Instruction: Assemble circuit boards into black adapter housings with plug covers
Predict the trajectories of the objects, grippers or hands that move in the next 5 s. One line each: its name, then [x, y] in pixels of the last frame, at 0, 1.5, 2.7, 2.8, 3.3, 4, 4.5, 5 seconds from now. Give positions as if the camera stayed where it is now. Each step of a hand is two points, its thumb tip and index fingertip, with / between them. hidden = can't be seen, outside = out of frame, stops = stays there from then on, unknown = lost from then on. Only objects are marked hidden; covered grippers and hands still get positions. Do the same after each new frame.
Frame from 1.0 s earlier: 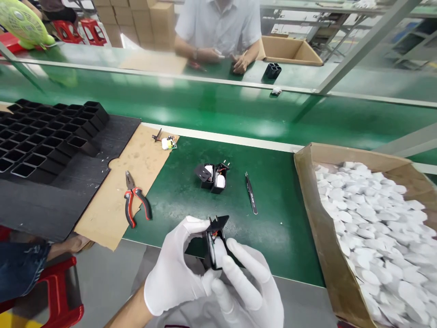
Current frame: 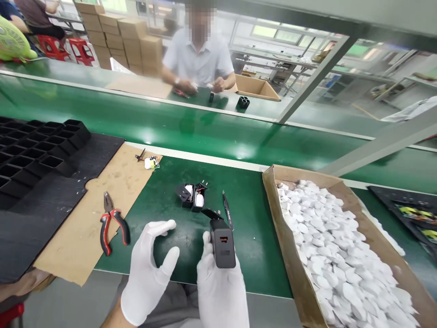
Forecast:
black adapter with wired plug cover: [223, 245] [214, 246] [213, 252] [213, 252] [213, 251] [217, 247] [221, 249] [213, 252]
left hand: [172, 241]/[172, 226] [214, 257]/[216, 232] [211, 247]/[212, 250] [209, 246]/[211, 252] [210, 247]/[212, 251] [193, 259]/[194, 237] [185, 251]/[183, 235] [182, 242]/[178, 233]
right hand: [208, 257]/[213, 230] [217, 228]/[209, 222] [222, 261]/[219, 250] [222, 261]/[219, 249] [222, 256]/[217, 248] [220, 252]/[219, 245] [232, 252]/[234, 241] [213, 251]/[214, 241]

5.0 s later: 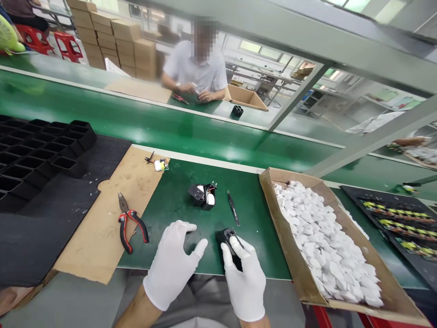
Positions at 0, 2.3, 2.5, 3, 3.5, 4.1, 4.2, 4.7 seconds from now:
black adapter with wired plug cover: [227, 245] [221, 248] [206, 251] [204, 255] [198, 244] [194, 252] [193, 253] [192, 261]
black tweezers: [233, 208] [233, 208] [233, 208] [233, 208] [232, 208] [238, 241] [230, 244] [221, 250]
left hand: [198, 238]/[195, 230] [208, 261]/[205, 226] [211, 266]/[208, 231] [209, 271]/[204, 234] [226, 261]/[207, 226] [215, 264]/[202, 224] [213, 265]/[202, 225] [203, 256]/[205, 231]
right hand: [227, 244]/[228, 236] [231, 240]/[222, 244] [221, 238]/[216, 234] [218, 226]/[221, 246] [233, 208]/[231, 207] [230, 238]/[220, 234] [221, 247]/[210, 240] [213, 244]/[200, 244]

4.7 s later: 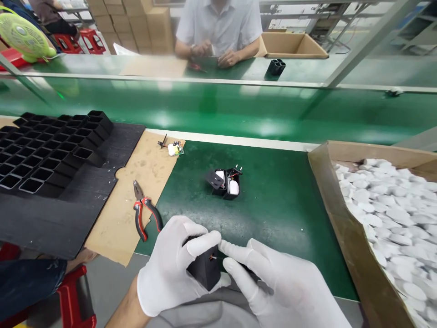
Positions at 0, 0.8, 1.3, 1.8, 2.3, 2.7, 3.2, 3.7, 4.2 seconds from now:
black adapter with wired plug cover: [207, 266] [215, 271] [214, 256] [212, 241] [202, 251] [214, 271] [208, 188] [204, 185] [204, 185]
black tweezers: [240, 268] [262, 264] [274, 262] [270, 224] [275, 227] stops
circuit board with wired plug cover: [173, 149] [173, 149] [173, 149] [173, 149] [173, 149] [173, 149] [173, 149] [176, 141] [171, 136]
left hand: [221, 262]/[220, 235] [221, 265]/[225, 244] [226, 261]/[215, 230] [211, 249]/[202, 211] [186, 241]/[198, 218] [210, 270]/[212, 233] [213, 201]/[205, 171] [102, 170]/[94, 161] [99, 159]/[100, 160]
right hand: [232, 252]/[217, 247] [232, 264]/[233, 281] [252, 248]/[236, 241] [263, 235]/[260, 231] [216, 246]/[216, 218] [218, 243]/[210, 224] [236, 163]/[232, 157] [172, 147]/[175, 142] [166, 145]/[165, 141]

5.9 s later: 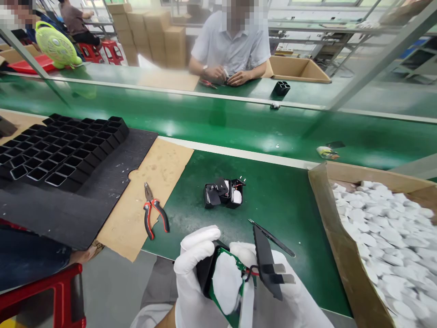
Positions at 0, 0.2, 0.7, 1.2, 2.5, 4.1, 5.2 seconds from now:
black adapter housing: [208, 270] [207, 269] [206, 266] [204, 263] [215, 250] [250, 262] [241, 248]
circuit board with wired plug cover: [229, 282] [226, 280] [223, 273] [220, 269] [226, 255] [271, 249] [250, 253]
left hand: [215, 262]/[210, 246] [217, 265]/[212, 250] [215, 266]/[210, 248] [217, 269]/[211, 245] [225, 248]/[217, 230] [252, 282]/[235, 234] [213, 242]/[213, 223]
right hand: [237, 266]/[228, 259] [230, 273]/[234, 261] [223, 305]/[237, 283] [230, 292]/[232, 258] [220, 257]/[227, 250] [265, 264]/[262, 250] [247, 257]/[243, 243]

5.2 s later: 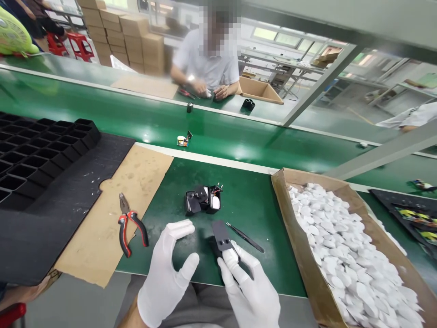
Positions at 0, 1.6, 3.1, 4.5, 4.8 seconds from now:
black adapter housing: [220, 249] [246, 257] [224, 248] [219, 257] [216, 258]
circuit board with wired plug cover: [227, 252] [246, 226] [227, 241] [221, 248] [218, 248]
left hand: [195, 247]/[194, 228] [189, 246]/[192, 232] [189, 244]/[192, 231] [219, 259]/[215, 233] [219, 258]/[217, 235]
right hand: [225, 257]/[221, 244] [240, 260]/[238, 235] [225, 252]/[220, 242] [228, 249]/[226, 246] [221, 252]/[220, 240]

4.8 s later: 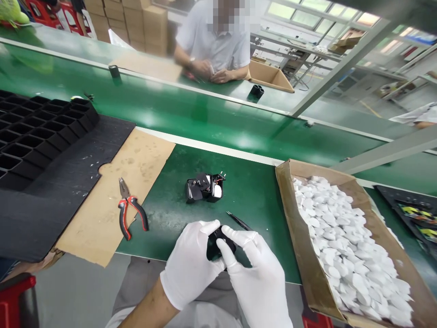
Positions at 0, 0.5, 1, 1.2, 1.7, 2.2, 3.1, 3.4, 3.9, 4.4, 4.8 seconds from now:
black adapter housing: [217, 246] [217, 247] [217, 249] [216, 249] [216, 246] [220, 244] [218, 244] [241, 249] [228, 239] [225, 240] [214, 247]
circuit board with wired plug cover: [220, 237] [221, 238] [223, 235] [223, 236] [220, 234] [221, 233] [221, 235] [229, 236] [244, 239] [227, 230] [224, 238]
left hand: [220, 246]/[219, 224] [218, 245]/[219, 226] [215, 244]/[221, 231] [212, 246]/[221, 229] [209, 246]/[218, 227] [201, 250]/[214, 226] [185, 223]/[189, 215] [184, 224]/[188, 215] [186, 227]/[189, 217] [190, 231]/[192, 217] [215, 251]/[220, 225]
right hand: [223, 241]/[222, 229] [223, 234]/[220, 226] [222, 238]/[223, 238] [224, 246]/[222, 238] [222, 245]/[220, 237] [219, 244]/[221, 235] [220, 243]/[219, 235] [225, 252]/[228, 231] [236, 242]/[240, 238] [225, 238]/[223, 232] [219, 237]/[226, 224]

